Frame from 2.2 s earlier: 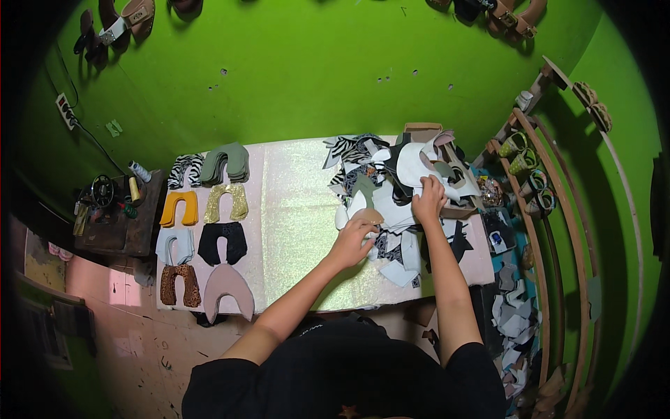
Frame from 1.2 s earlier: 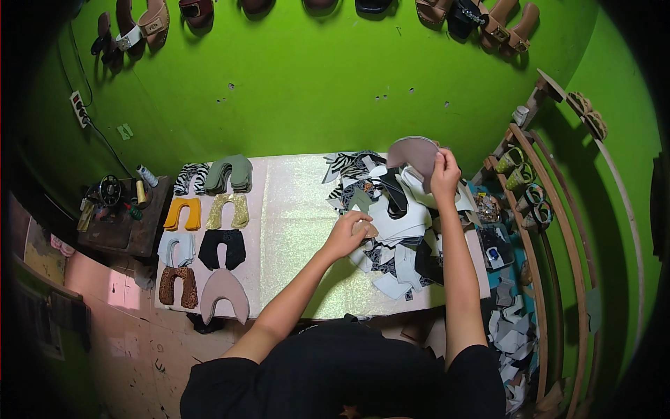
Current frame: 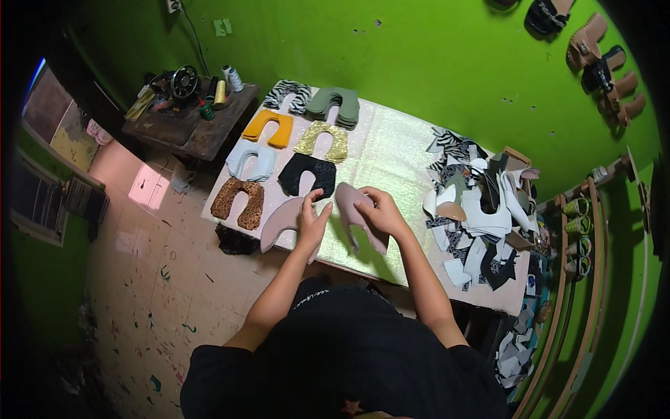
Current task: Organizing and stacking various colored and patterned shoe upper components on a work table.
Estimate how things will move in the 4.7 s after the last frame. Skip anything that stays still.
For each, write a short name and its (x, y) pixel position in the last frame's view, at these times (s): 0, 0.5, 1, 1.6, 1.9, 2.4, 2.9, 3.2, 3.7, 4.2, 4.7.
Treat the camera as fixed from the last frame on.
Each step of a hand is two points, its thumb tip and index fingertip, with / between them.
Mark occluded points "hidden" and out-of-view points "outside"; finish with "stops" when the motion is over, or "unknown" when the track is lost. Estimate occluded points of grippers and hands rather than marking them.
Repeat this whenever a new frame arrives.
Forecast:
pink shoe upper with white backing: (354, 204) (300, 222) (298, 214) stops
small bunch of pink shoe uppers: hidden hidden hidden hidden hidden hidden (511, 197) (511, 197) (510, 188) (501, 188) (526, 167)
left hand: (328, 205)/(320, 193) (280, 229)/(283, 215) (274, 224)/(276, 211) (273, 225)/(272, 214) (303, 234)/(305, 225) (335, 230)/(329, 218) (415, 244)/(414, 233) (444, 240)/(444, 231) (487, 229)/(493, 215) (494, 199)/(498, 186) (522, 180)/(517, 163)
right hand: (360, 200)/(360, 194) (319, 231)/(321, 225) (317, 227)/(324, 217) (317, 234)/(325, 219) (316, 242)/(318, 224) (353, 239)/(354, 232) (454, 234)/(457, 227) (483, 229)/(488, 222) (514, 198)/(521, 192) (508, 192)/(510, 183) (540, 167)/(541, 162)

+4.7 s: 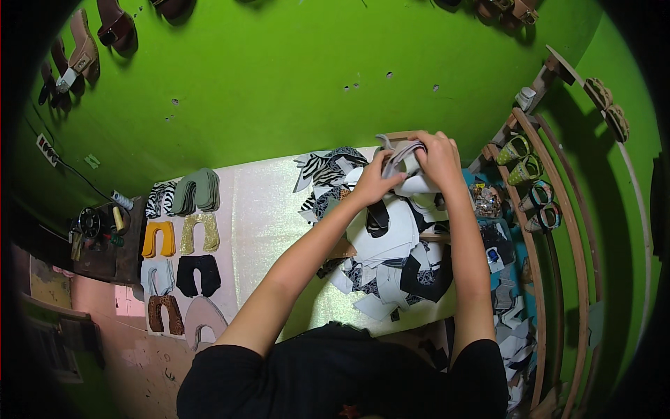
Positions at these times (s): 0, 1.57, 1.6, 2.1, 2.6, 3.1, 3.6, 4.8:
small bunch of pink shoe uppers: (402, 156) (343, 228) (341, 229) (344, 238) (345, 231) (343, 228) (346, 226) (333, 232)
bunch of white-backed shoe uppers: (419, 185) (419, 185) (419, 185) (392, 186) (404, 188) (403, 189) (408, 186) (320, 231)
left hand: (403, 175)/(392, 154) (338, 216)/(350, 217) (338, 220)/(346, 219) (339, 234)/(326, 217) (350, 247)/(340, 229) (338, 241)/(326, 227) (335, 241)/(322, 226) (313, 243)/(304, 231)
right hand: (418, 147)/(417, 139) (340, 251)/(334, 228) (335, 257)/(329, 236) (402, 207)/(404, 185) (417, 196)/(416, 187) (410, 204)/(411, 189) (423, 202)/(415, 188) (381, 198)/(380, 184)

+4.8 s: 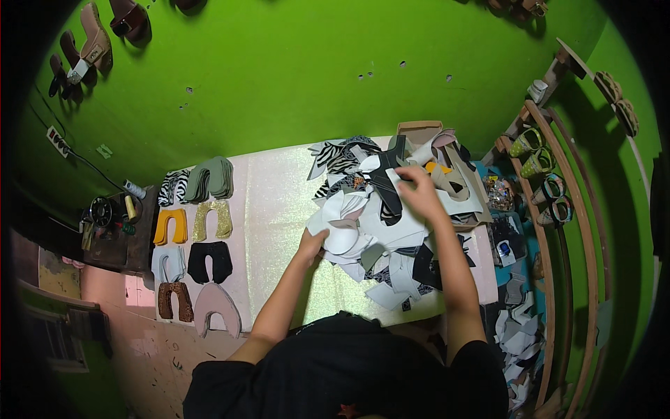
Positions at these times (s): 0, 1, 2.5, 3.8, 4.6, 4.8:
bunch of pink shoe uppers with white backing: (427, 155) (448, 113) (332, 224) (335, 223) (342, 236) (343, 234)
pink shoe upper with cream backing: hidden (457, 107) (348, 218) (344, 221) (387, 198) (410, 189)
left hand: (329, 230)/(321, 219) (340, 239)/(336, 228) (322, 246)/(322, 238) (328, 244)/(327, 238) (328, 236)/(331, 235) (332, 229)/(335, 231)
right hand: (399, 186)/(399, 172) (462, 113)/(464, 107) (349, 249)/(348, 240) (335, 247)/(337, 239) (401, 203)/(401, 195) (426, 195)/(427, 192)

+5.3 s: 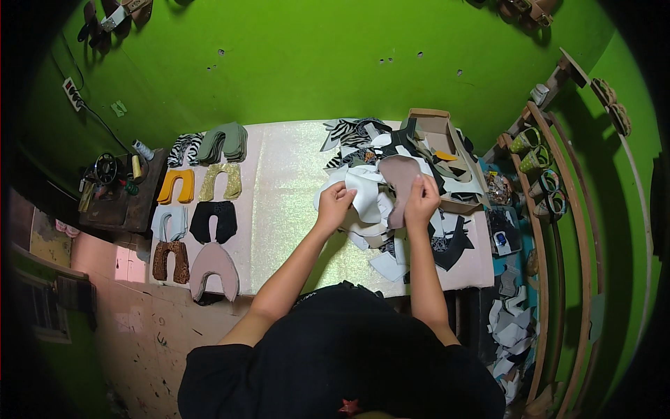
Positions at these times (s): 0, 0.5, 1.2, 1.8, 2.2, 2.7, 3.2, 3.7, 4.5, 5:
bunch of pink shoe uppers with white backing: (360, 191) (316, 202) (257, 227) (230, 234) (218, 241) (239, 237) (228, 241) (244, 231) stops
pink shoe upper with cream backing: (401, 176) (408, 171) (349, 208) stops
left hand: (355, 190)/(357, 187) (302, 190)/(307, 186) (268, 221)/(278, 211) (243, 229)/(255, 220) (216, 217)/(249, 216) (244, 227)/(253, 218) (227, 214)/(262, 226) (247, 217)/(267, 220) (246, 211)/(275, 228) (244, 211)/(274, 224)
right hand: (419, 176)/(417, 174) (424, 174)/(423, 172) (279, 206)/(278, 199) (254, 217)/(257, 205) (235, 245)/(234, 227) (262, 223)/(264, 218) (259, 214)/(260, 207) (278, 211)/(279, 208) (269, 214)/(270, 207) (269, 216)/(270, 207)

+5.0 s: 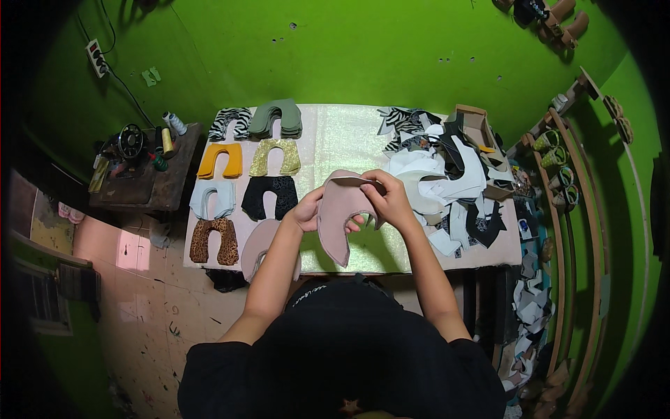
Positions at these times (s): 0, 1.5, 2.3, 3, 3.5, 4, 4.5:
bunch of pink shoe uppers with white backing: (343, 201) (266, 233) stops
pink shoe upper with cream backing: (416, 190) (416, 190) (416, 190) (416, 190) (416, 190) (440, 174) (467, 168)
left hand: (329, 182)/(360, 196) (259, 248)/(264, 242) (254, 252)/(249, 239) (285, 252)/(273, 229) (342, 221)/(333, 202) (381, 219)/(375, 203) (381, 197)/(376, 182)
right hand: (364, 186)/(365, 177) (288, 236)/(290, 239) (296, 253)/(304, 246) (288, 267)/(285, 240) (402, 206)/(413, 193) (406, 197)/(415, 193) (412, 175)/(405, 173)

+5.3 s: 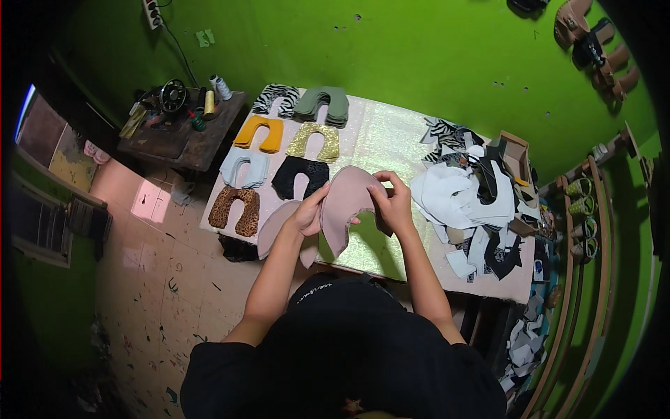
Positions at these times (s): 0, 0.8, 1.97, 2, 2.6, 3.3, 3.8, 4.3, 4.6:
pink shoe upper with cream backing: (349, 191) (339, 190) (293, 222) (292, 218) (294, 218) (297, 217) (295, 217) (296, 213) hidden
pink shoe upper with white backing: (339, 195) (250, 190) (264, 260) (263, 257) (262, 259) (268, 256) (268, 258) (267, 225) (286, 212)
left hand: (328, 183)/(353, 187) (234, 190)/(248, 185) (270, 242)/(267, 236) (270, 241)/(267, 237) (270, 239)/(266, 237) (271, 237)/(265, 233) (269, 238)/(259, 238) (254, 206)/(264, 214) (274, 229)/(277, 220)
right hand: (371, 188)/(375, 179) (351, 181)/(348, 173) (302, 221)/(303, 215) (299, 220)/(300, 214) (310, 227)/(315, 226) (322, 229)/(326, 225) (320, 232)/(323, 226) (282, 239)/(279, 233) (306, 220)/(308, 216)

